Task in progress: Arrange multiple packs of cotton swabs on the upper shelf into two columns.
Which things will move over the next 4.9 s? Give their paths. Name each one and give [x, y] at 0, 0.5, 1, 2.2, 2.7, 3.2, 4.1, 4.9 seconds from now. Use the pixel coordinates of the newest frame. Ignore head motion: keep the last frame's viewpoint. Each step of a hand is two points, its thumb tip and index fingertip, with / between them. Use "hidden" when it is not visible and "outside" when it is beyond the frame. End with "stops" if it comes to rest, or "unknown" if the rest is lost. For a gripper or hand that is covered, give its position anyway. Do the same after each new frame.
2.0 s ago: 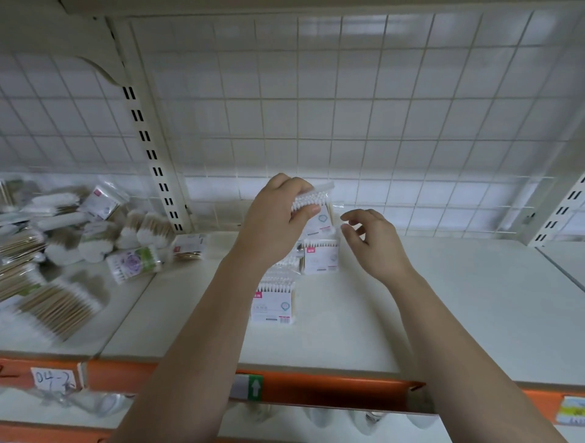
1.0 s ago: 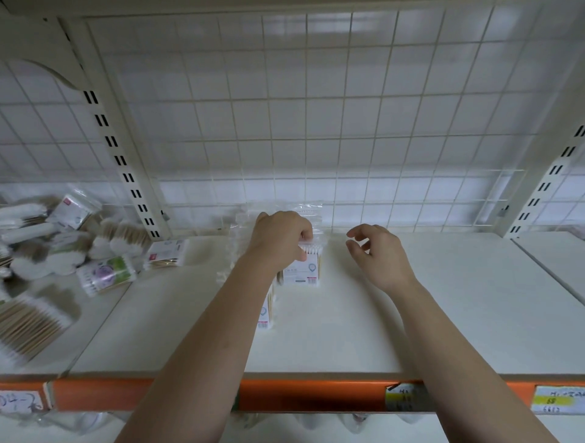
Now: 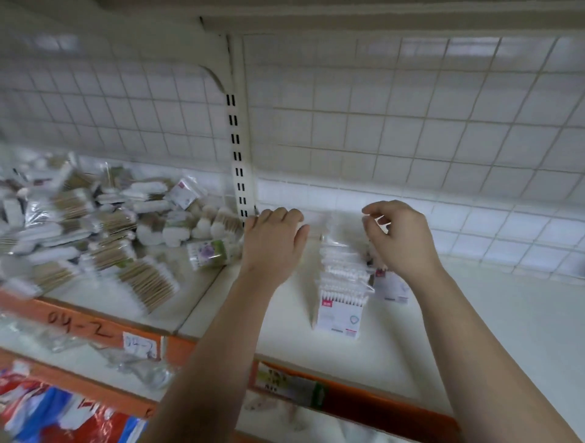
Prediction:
flat cotton swab pack with white label: hidden hidden [119, 204] [84, 216] [100, 206] [113, 204] [255, 211] [405, 283]
flat cotton swab pack with white label: hidden hidden hidden [43, 227] [51, 232] [55, 209] [203, 212] [336, 254]
left hand: [303, 224]/[296, 224] [184, 216]/[184, 212] [82, 227]/[85, 220] [29, 228]/[40, 223] [55, 240]/[55, 221] [55, 215]/[55, 199] [204, 210]/[205, 192] [331, 245]/[330, 225]
right hand: [367, 218]/[362, 212] [240, 201]/[237, 198] [130, 211]/[129, 208] [91, 224]/[87, 211] [101, 199]/[107, 189] [120, 197]/[120, 191] [264, 195]/[270, 191] [416, 269]/[419, 258]

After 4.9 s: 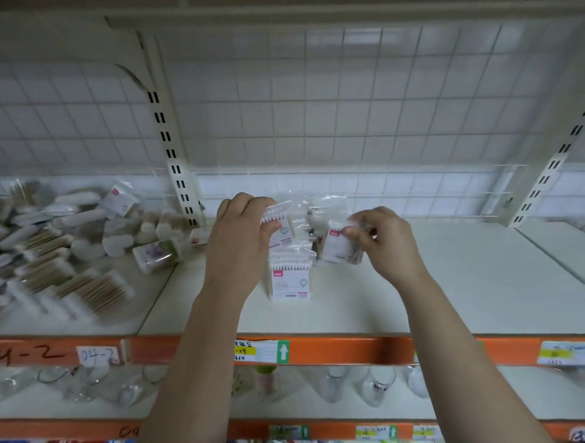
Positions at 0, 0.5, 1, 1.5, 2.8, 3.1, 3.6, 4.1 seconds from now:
flat cotton swab pack with white label: [341, 242] [334, 261] [332, 254] [333, 257] hidden hidden hidden hidden
flat cotton swab pack with white label: [277, 226] [284, 226] [295, 224] [321, 228] [345, 266] [342, 264] [337, 264] [337, 264]
left hand: [273, 220]/[269, 202] [278, 219]/[274, 200] [293, 215]/[289, 198] [315, 216]/[314, 200] [344, 255]/[345, 239] [339, 252]/[342, 236] [291, 217]/[286, 211] [155, 255]/[152, 246]
right hand: [347, 228]/[349, 220] [334, 265]/[334, 242] [334, 254]/[340, 236] [343, 239]/[346, 226] [382, 254]/[378, 253] [385, 254]/[380, 253] [352, 223]/[346, 218] [209, 229]/[204, 223]

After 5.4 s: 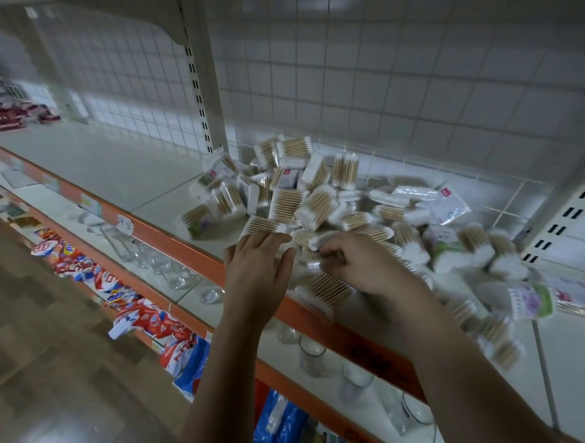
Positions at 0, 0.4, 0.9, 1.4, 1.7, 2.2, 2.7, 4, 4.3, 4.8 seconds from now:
flat cotton swab pack with white label: [314, 258] [317, 263] [323, 247] [340, 236] [355, 235] [368, 239] [382, 242] [502, 260] outside outside
flat cotton swab pack with white label: [324, 292] [324, 292] [324, 292] [324, 292] [324, 292] [334, 293] [340, 294] [415, 274] [564, 314] outside
left hand: [291, 248]/[289, 239] [290, 245]/[289, 237] [294, 241]/[294, 232] [310, 256]/[312, 259] [325, 277]/[325, 284] [348, 326]/[341, 293] [343, 321]/[333, 316] [430, 238]/[422, 248] outside/[584, 274] outside
right hand: [321, 267]/[323, 262] [316, 277]/[314, 252] [321, 250]/[317, 239] [342, 243]/[337, 223] [356, 230]/[356, 214] [370, 232]/[373, 215] [383, 236]/[385, 219] [511, 249]/[512, 233] outside outside

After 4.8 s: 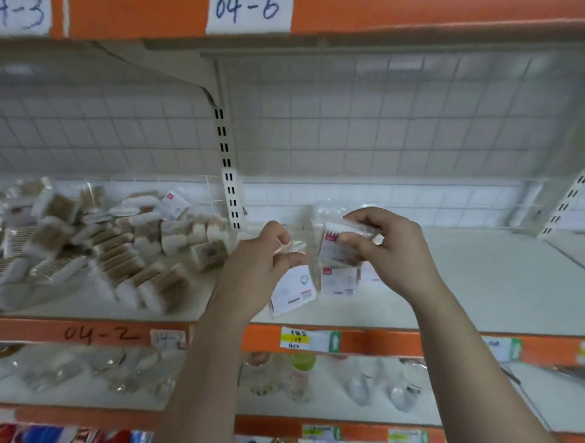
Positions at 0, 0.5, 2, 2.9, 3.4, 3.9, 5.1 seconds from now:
flat cotton swab pack with white label: [343, 243] [413, 275] [396, 263] hidden hidden hidden hidden
flat cotton swab pack with white label: [291, 284] [354, 300] [377, 285] [384, 289] [379, 283] [375, 287] [375, 287]
flat cotton swab pack with white label: [338, 279] [338, 279] [338, 279] [338, 279] [338, 279] [351, 283] [344, 275]
left hand: [304, 252]/[287, 244] [387, 278]/[364, 276] [398, 276]/[390, 266] [404, 280]/[398, 260] [397, 271]/[393, 252] [344, 278]/[336, 258] [277, 250]/[273, 243]
right hand: [344, 235]/[344, 226] [414, 265]/[414, 258] [416, 259]/[413, 248] [431, 281]/[427, 270] [431, 282]/[426, 274] [430, 282]/[424, 274] [352, 226]/[344, 217]

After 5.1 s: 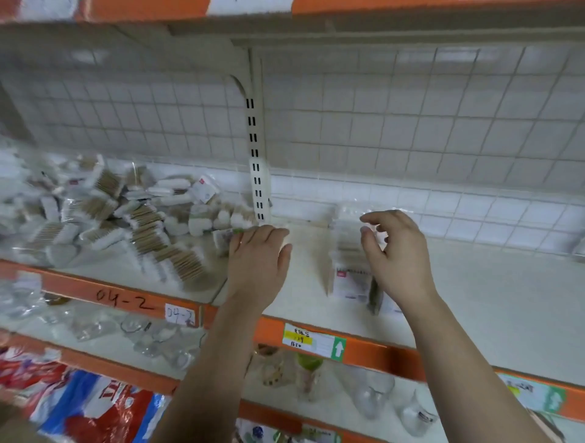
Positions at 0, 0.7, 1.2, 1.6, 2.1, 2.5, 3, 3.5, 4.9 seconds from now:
flat cotton swab pack with white label: hidden [195, 259] [195, 259] [191, 259] [198, 245] [197, 246] [187, 246] [200, 223] [192, 220]
left hand: [285, 245]/[284, 238] [122, 222]/[126, 216] [95, 223]/[109, 222] [96, 223]/[108, 223] [99, 224]/[103, 222] [105, 225]/[111, 221] [103, 226]/[109, 222] [111, 228]/[117, 222] [117, 248]/[128, 241]
right hand: [366, 229]/[359, 219] [171, 211]/[168, 204] [136, 237]/[140, 235] [135, 237]/[135, 233] [125, 236]/[139, 220] [133, 233]/[145, 219] [139, 227]/[133, 221] [154, 222]/[151, 206] [151, 210]/[159, 213]

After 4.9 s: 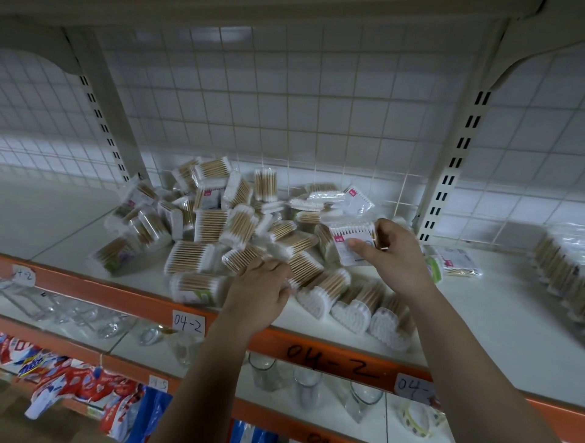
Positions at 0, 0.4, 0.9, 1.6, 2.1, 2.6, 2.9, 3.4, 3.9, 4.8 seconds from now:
flat cotton swab pack with white label: [352, 241] [347, 243] [348, 244] [433, 224] outside outside outside outside outside outside
flat cotton swab pack with white label: [303, 270] [289, 282] [288, 284] [353, 236] [547, 277] outside outside outside outside outside
left hand: [290, 282]/[294, 271] [288, 301]/[287, 284] [295, 302]/[287, 286] [367, 214]/[344, 211] [579, 258]/[539, 246] outside outside outside outside outside
right hand: [349, 238]/[368, 244] [343, 240]/[360, 245] [344, 241]/[362, 246] [421, 221]/[435, 203] outside outside outside outside outside outside

